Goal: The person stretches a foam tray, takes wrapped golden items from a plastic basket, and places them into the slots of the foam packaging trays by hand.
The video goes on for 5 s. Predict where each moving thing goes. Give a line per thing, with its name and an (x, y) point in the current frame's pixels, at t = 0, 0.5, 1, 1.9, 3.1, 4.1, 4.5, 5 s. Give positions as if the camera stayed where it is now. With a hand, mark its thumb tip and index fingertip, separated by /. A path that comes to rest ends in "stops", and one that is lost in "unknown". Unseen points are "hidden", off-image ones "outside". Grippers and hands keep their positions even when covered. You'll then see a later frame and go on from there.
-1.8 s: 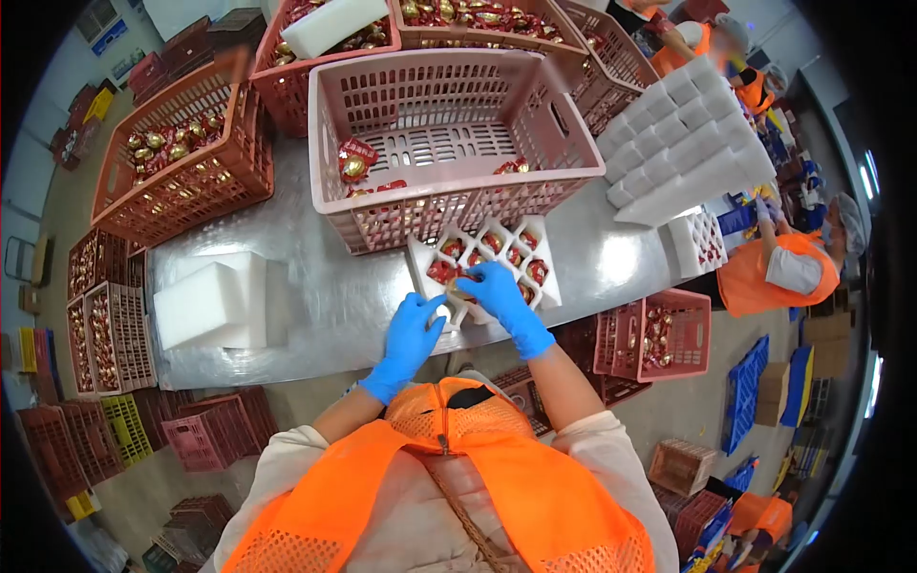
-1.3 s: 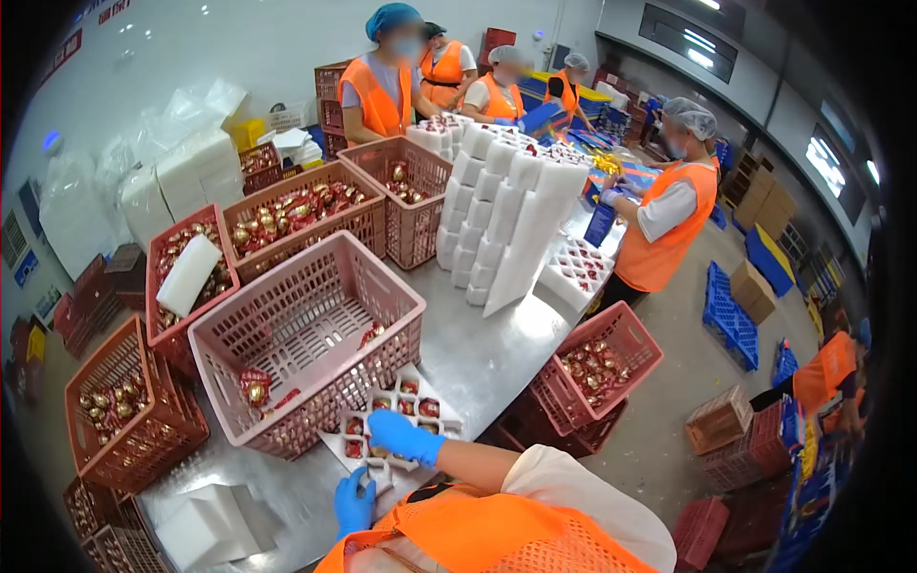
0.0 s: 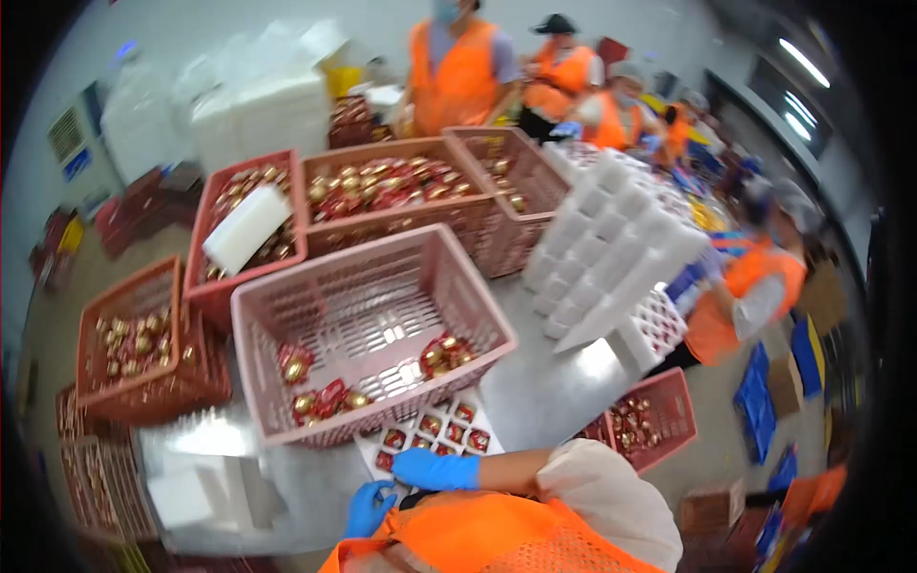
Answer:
red-wrapped golden egg: (294, 367) (291, 365) (310, 369) (398, 521) (397, 484) (404, 486) (403, 487) hidden
left hand: (396, 497)/(391, 485) (396, 495)/(395, 486) (359, 475)/(334, 443) (396, 514)/(404, 504) (377, 510)/(366, 487) (390, 501)/(381, 484) (384, 499)/(377, 485) (392, 483)/(382, 464)
right hand: (405, 481)/(405, 477) (292, 362)/(296, 349) (324, 369)/(317, 344) (424, 525)/(416, 516) (395, 498)/(396, 483) (405, 497)/(404, 492) (471, 435)/(474, 428) (483, 437)/(487, 429)

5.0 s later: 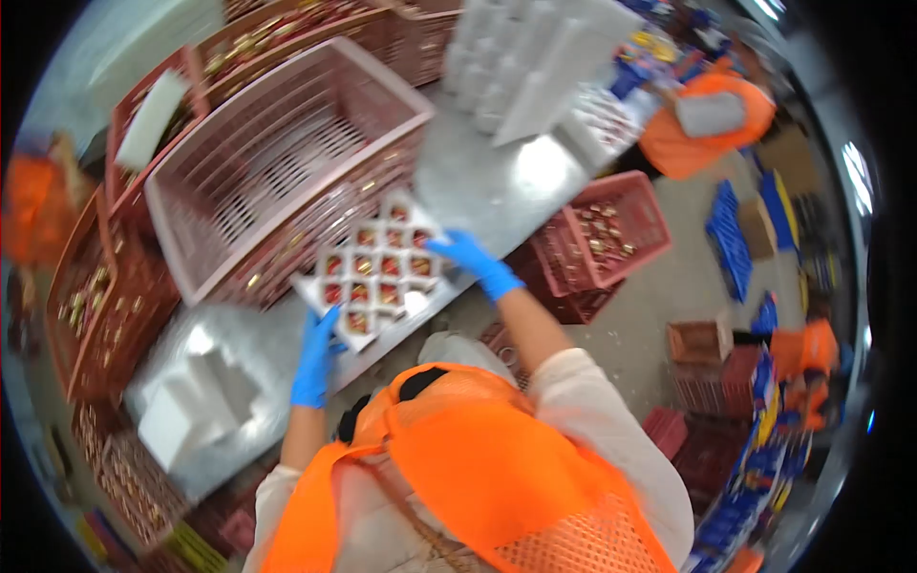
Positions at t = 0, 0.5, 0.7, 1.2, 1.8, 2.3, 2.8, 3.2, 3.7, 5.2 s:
white foam tray: (375, 272) (496, 200) (589, 165) (618, 118) (620, 110) stops
white foam tray: (174, 419) (174, 419) (174, 419) (174, 419) (174, 419) (174, 419) (174, 410) (231, 406) (334, 342) (398, 264)
left hand: (338, 311)/(328, 297) (462, 227)/(439, 223) (548, 188)/(531, 182) (605, 131)/(587, 131) (424, 264)/(423, 259) (301, 434)/(295, 425) (160, 441)/(156, 441) (222, 432)/(168, 427) (343, 372)/(296, 345) (354, 329)/(339, 304)
right hand: (428, 239)/(434, 234) (539, 199)/(539, 194) (624, 175)/(625, 166) (638, 118)/(636, 116) (523, 175)/(522, 167) (348, 348)/(332, 343) (316, 375)/(302, 372) (261, 404)/(220, 335) (344, 350)/(319, 307) (445, 204)/(424, 190)

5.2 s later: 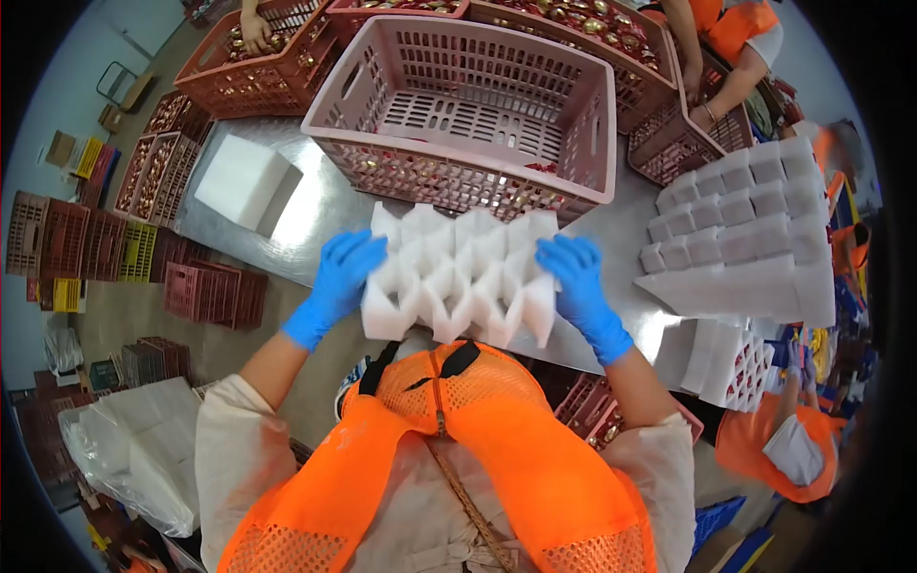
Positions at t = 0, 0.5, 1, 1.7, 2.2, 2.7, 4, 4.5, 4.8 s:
white foam tray: (460, 275) (458, 263) (452, 259) (453, 245) stops
red-wrapped golden egg: hidden hidden hidden hidden hidden (516, 190) (484, 136) (449, 253) (456, 260)
red-wrapped golden egg: hidden hidden hidden hidden hidden hidden (486, 98) (443, 212) (450, 204)
red-wrapped golden egg: hidden hidden hidden hidden hidden (468, 122) (395, 265) (409, 255) (411, 259)
red-wrapped golden egg: hidden hidden hidden hidden (509, 189) (486, 115) (390, 246) (410, 229) hidden
left hand: (378, 276)/(385, 250) (373, 256)/(393, 251) (393, 263)/(391, 241) (508, 159)/(500, 136) (499, 192)/(510, 169) (461, 102)/(482, 99) (381, 253)/(387, 228) (411, 253)/(416, 204) (432, 264)/(447, 217)
right hand: (543, 278)/(538, 252) (530, 296)/(517, 276) (516, 284)/(521, 251) (549, 206)/(544, 156) (528, 202)/(531, 183) (512, 207)/(520, 178) (475, 114)/(470, 95) (432, 256)/(471, 205) (493, 239)/(514, 224)

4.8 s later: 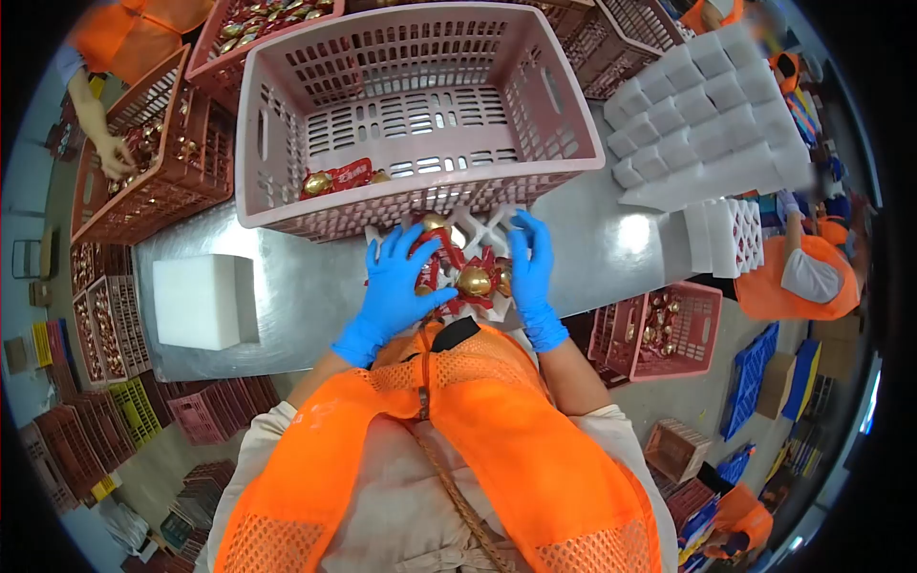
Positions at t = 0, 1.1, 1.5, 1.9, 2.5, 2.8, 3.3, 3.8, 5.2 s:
red-wrapped golden egg: (474, 281) (537, 253) (515, 258) (515, 272) (533, 285) (531, 228) (504, 223) hidden (506, 233)
red-wrapped golden egg: (433, 225) (433, 225) (433, 225) (433, 225) (433, 225) (433, 225) (435, 225) (437, 226) (511, 301)
left hand: (453, 296)/(444, 242) (459, 285)/(448, 245) (479, 278)/(465, 237) (497, 263)/(478, 245) (498, 274)/(497, 264) (512, 229)/(520, 222) (465, 236)/(471, 220) (425, 242)/(415, 219) (461, 273)/(480, 263)
right hand: (499, 242)/(509, 215) (536, 278)/(532, 232) (508, 285)/(525, 219) (528, 285)/(520, 255) (546, 297)/(539, 260) (531, 250)/(533, 216) (503, 239)/(503, 224) (502, 235)/(497, 228) (537, 305)/(521, 273)

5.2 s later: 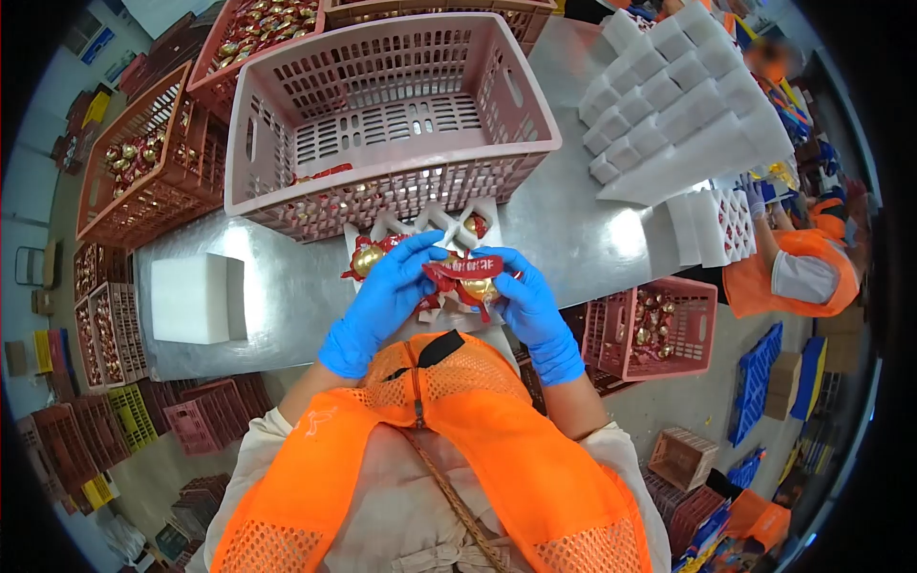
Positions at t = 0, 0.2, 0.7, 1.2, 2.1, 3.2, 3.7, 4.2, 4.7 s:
red-wrapped golden egg: (473, 279) (454, 286) (476, 315) (490, 268) (479, 258) hidden hidden hidden (482, 273)
red-wrapped golden egg: (447, 267) (447, 267) (447, 267) (447, 267) (447, 266) (464, 293) (463, 249) (462, 245) (458, 257)
left hand: (418, 250)/(438, 242) (430, 279)/(437, 257) (453, 316)/(481, 276) (417, 244)/(413, 216) (425, 271)/(427, 247) (451, 288)/(452, 263) (366, 237)/(368, 221) (352, 266)/(346, 246) (352, 282)/(354, 270)
right hand: (495, 278)/(481, 251) (482, 274)/(465, 258) (479, 328)/(466, 299) (492, 266)/(495, 255) (480, 268)/(479, 257) (448, 316)/(488, 245) (461, 263)/(461, 230) (460, 255)/(454, 244) (401, 309)/(396, 274)

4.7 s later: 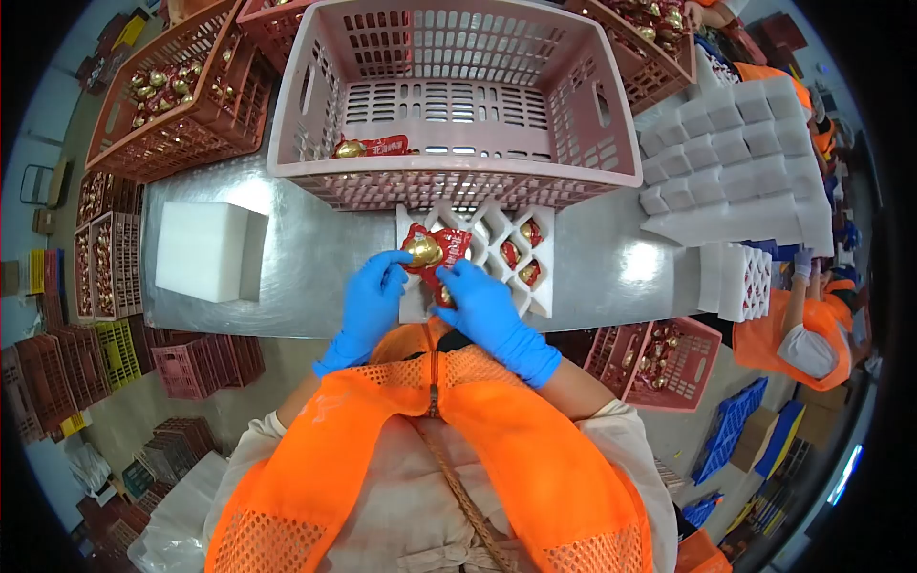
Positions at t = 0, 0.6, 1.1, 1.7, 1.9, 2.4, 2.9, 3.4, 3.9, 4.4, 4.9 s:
red-wrapped golden egg: (447, 292) (488, 322) (510, 248) (481, 236) (478, 230) (484, 240) (484, 240) (484, 240) hidden hidden hidden
red-wrapped golden egg: (423, 251) (423, 270) (444, 279) (415, 264) (414, 260) (417, 279) (428, 314) (419, 315) (469, 254) (462, 258) (454, 247)
left hand: (398, 271)/(402, 258) (480, 314)/(488, 288) (453, 260)/(440, 226) (419, 281)/(410, 242) (420, 277)/(404, 239) (424, 296)/(397, 240) (425, 322)/(426, 281) (427, 314)/(423, 284) (445, 306)/(428, 247) (426, 281)/(427, 245) (326, 141)/(337, 111)
right hand: (444, 309)/(447, 271) (480, 356)/(527, 274) (515, 261)/(520, 233) (481, 242)/(481, 231) (475, 242)/(471, 236) (440, 299)/(447, 246) (461, 313)/(452, 285) (446, 328)/(439, 314) (462, 267)/(480, 237) (449, 258)/(459, 243) (457, 263)/(452, 256)

